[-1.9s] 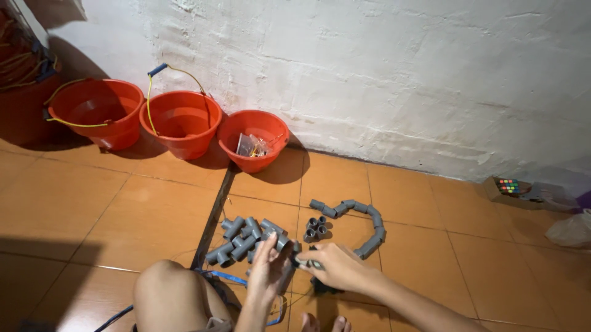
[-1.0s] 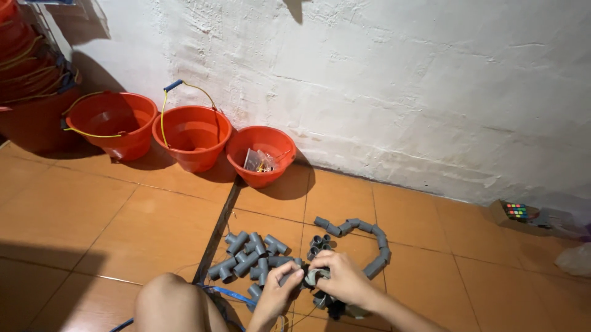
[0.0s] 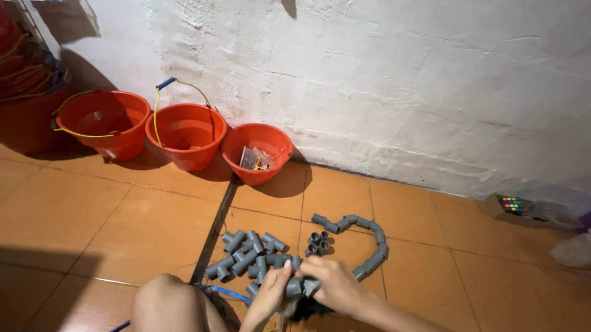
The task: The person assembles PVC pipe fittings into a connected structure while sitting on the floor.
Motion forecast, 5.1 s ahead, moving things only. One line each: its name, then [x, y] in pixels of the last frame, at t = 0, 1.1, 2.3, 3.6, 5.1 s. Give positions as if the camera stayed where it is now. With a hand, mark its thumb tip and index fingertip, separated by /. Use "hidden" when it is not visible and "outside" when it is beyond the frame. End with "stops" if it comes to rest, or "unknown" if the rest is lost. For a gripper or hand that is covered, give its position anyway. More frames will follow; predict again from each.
gray PVC tee fitting: [293, 287] [292, 269] [289, 293] [288, 273] [282, 284]
black and gray-green cloth: [312, 301] [328, 285] [312, 311] [312, 306] [317, 301]
left hand: [287, 262]/[295, 287] [308, 274]/[301, 268] [292, 260]/[305, 273] [288, 254]/[294, 267] [279, 255]/[287, 255]
right hand: [316, 281]/[300, 275] [320, 261]/[307, 247] [297, 309]/[306, 306] [302, 274]/[302, 272] [308, 279]/[308, 275]

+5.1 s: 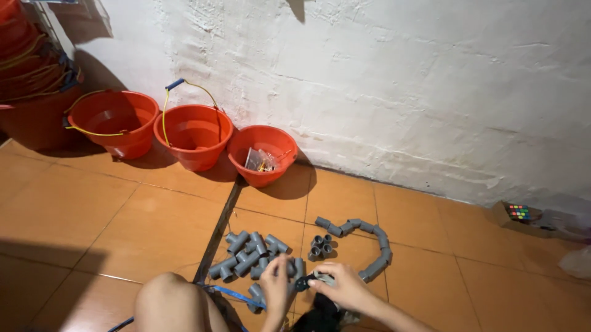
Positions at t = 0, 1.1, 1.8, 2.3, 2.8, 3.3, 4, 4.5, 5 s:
gray PVC tee fitting: [288, 289] [300, 275] [305, 277] [301, 277] [292, 277] [293, 284] [299, 262] [298, 266] [295, 262]
black and gray-green cloth: [322, 307] [324, 304] [327, 302] [322, 302] [321, 313] [315, 319] [328, 308] [326, 303] [319, 295]
left hand: [286, 259]/[294, 259] [298, 262]/[305, 257] [304, 257]/[314, 262] [296, 257]/[304, 267] [283, 257]/[292, 269] [288, 259]/[295, 274] [300, 257]/[302, 260] [291, 252]/[299, 267] [286, 251]/[299, 259]
right hand: [314, 284]/[314, 280] [309, 271]/[298, 260] [313, 268]/[313, 271] [309, 277]/[308, 272] [299, 288]/[301, 290] [300, 300]/[303, 298] [307, 271]/[309, 283] [311, 274]/[305, 274] [307, 273]/[303, 265]

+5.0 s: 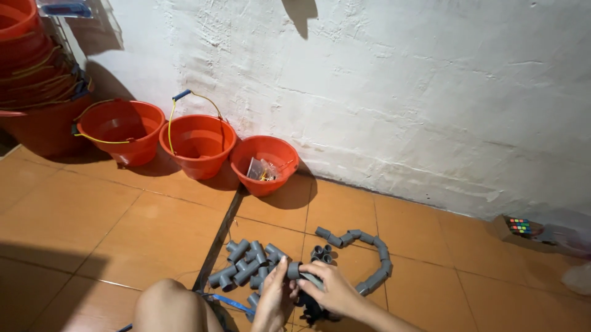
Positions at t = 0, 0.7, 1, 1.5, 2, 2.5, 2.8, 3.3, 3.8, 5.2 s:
gray PVC tee fitting: [291, 271] [297, 272] [303, 292] [302, 285] [296, 280] [297, 277] [292, 285] [295, 286] [299, 284] [283, 283]
black and gray-green cloth: [315, 304] [325, 308] [326, 312] [317, 311] [326, 312] [320, 295] [321, 312] [318, 307] [325, 311] [315, 316]
left hand: [283, 259]/[295, 268] [303, 271]/[301, 267] [301, 268]/[311, 286] [296, 263]/[309, 274] [293, 263]/[303, 265] [303, 268]/[308, 263] [291, 267]/[297, 273] [296, 269]/[304, 276] [296, 269]/[305, 276] [280, 266]/[284, 273]
right hand: [303, 282]/[299, 274] [309, 277]/[303, 276] [308, 289]/[308, 285] [308, 280]/[310, 275] [312, 281]/[313, 280] [307, 268]/[309, 271] [306, 288]/[302, 285] [307, 283]/[308, 272] [308, 280]/[307, 275] [292, 285]/[289, 292]

